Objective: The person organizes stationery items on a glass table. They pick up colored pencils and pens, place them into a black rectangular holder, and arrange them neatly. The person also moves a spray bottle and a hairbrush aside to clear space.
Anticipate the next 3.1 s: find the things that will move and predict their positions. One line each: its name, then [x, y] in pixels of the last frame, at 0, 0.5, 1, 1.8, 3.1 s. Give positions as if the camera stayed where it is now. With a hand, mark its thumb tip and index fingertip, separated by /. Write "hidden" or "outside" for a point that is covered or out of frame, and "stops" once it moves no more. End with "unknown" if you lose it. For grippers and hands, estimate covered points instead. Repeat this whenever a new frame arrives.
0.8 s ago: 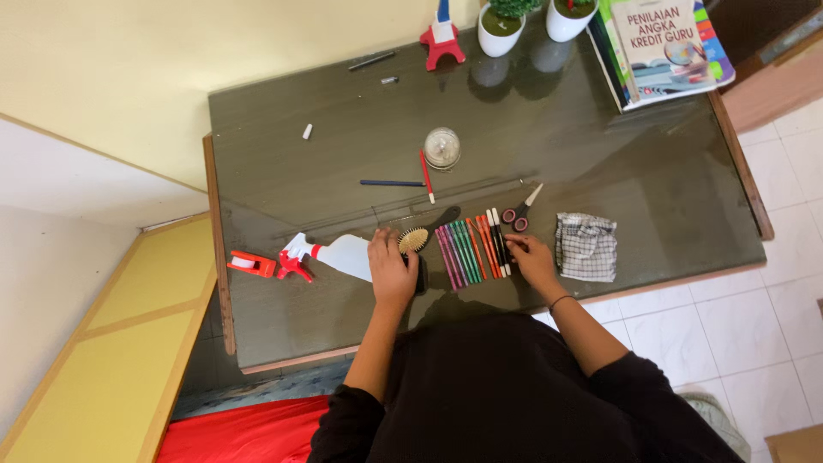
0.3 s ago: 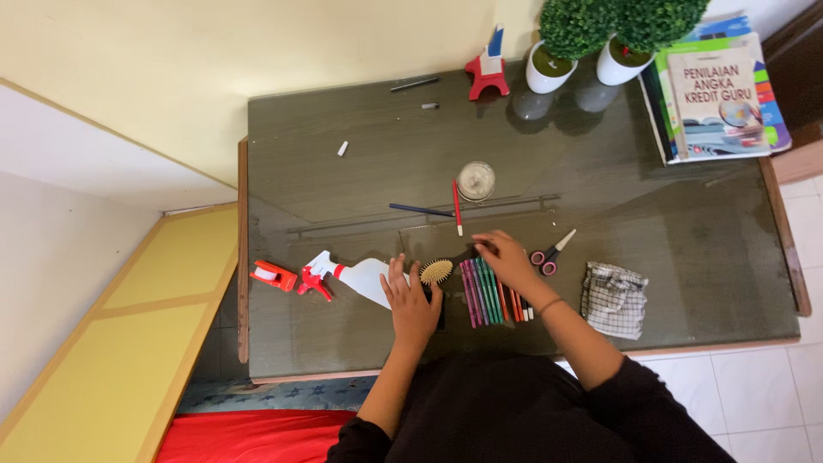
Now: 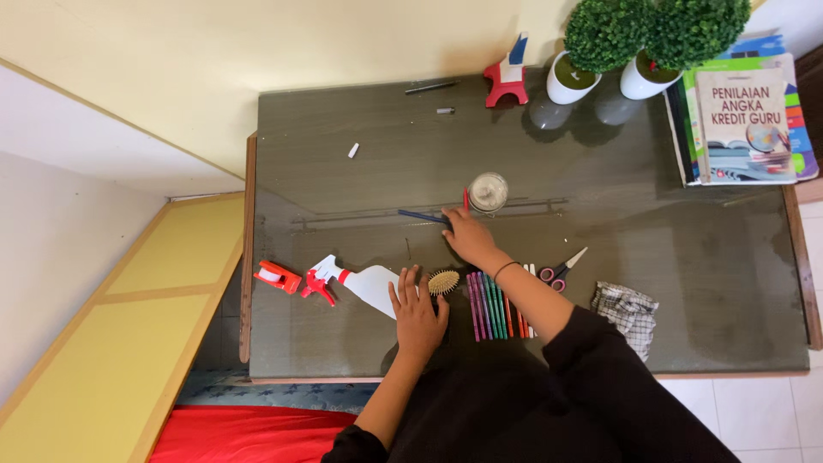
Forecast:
dark blue pen: [426, 217] [422, 230] [460, 249] [555, 319] [532, 285]
scissors with black and pink handles: [561, 270] [561, 270] [561, 270] [561, 270] [600, 261]
right hand: [445, 233]/[445, 211] [440, 247]/[439, 234] [482, 266]/[479, 257] [579, 301]/[574, 293] [592, 284]/[578, 271]

